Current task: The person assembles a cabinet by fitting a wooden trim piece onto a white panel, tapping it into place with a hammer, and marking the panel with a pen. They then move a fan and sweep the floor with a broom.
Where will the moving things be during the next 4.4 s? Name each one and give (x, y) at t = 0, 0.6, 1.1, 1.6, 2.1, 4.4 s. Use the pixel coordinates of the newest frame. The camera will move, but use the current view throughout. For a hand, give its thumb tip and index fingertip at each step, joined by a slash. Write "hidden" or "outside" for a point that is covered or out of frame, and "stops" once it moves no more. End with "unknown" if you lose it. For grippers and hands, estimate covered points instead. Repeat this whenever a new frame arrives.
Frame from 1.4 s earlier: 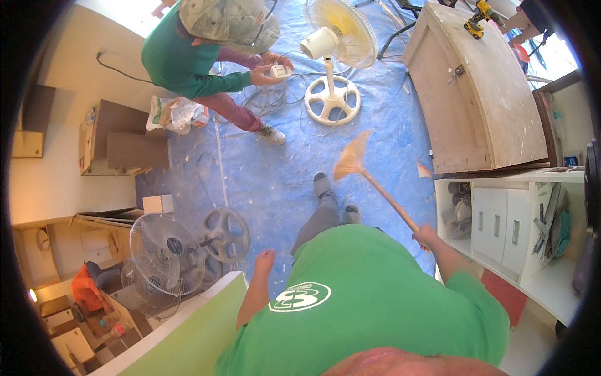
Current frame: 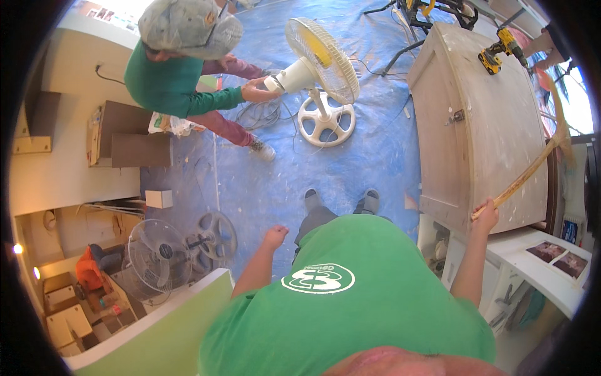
wooden-handled straw broom: (540, 160) (526, 133) (524, 136) (520, 135) (519, 135) hidden
grey pedestal fan with black motor: (176, 249) (176, 249) (176, 249) (176, 249) (176, 249) (152, 249)
left hand: (287, 228)/(285, 230) (298, 229)/(297, 230) (295, 230)/(294, 232) (295, 233)/(295, 234) (305, 226)/(302, 228) (135, 218)/(140, 217)
right hand: (490, 197)/(487, 203) (490, 173)/(488, 180) (485, 176)/(482, 179) (481, 179)/(480, 183) (488, 193)/(491, 193) (213, 156)/(215, 155)

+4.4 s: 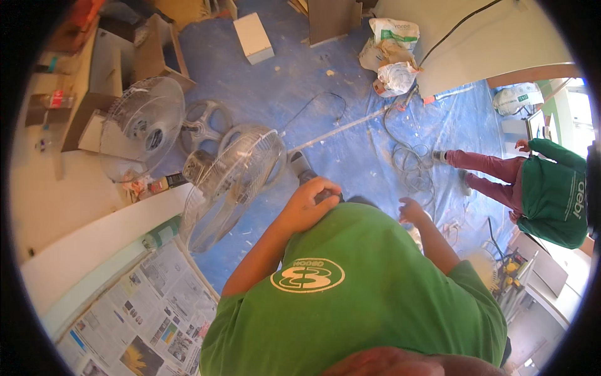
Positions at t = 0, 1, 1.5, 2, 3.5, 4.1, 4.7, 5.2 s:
grey pedestal fan with black motor: (237, 183) (242, 167) (242, 167) (242, 167) (231, 177) (227, 173) (225, 178) (228, 172)
thin black fan power cord: (319, 95) (319, 95) (319, 95) (319, 95) (354, 104) (246, 84) (350, 122) (354, 158)
left hand: (335, 199)/(335, 200) (242, 94)/(239, 98) (252, 157)/(248, 160) (266, 150)/(265, 152) (214, 178)/(212, 187) (215, 172)/(216, 185) (208, 178)/(211, 193) (207, 160)/(209, 175)
right hand: (400, 208)/(398, 205) (414, 126)/(412, 127) (422, 155)/(420, 158) (398, 131)/(398, 133) (338, 33)/(339, 35) (221, 51)/(227, 53) (371, 90)/(372, 93) (405, 152)/(405, 155)

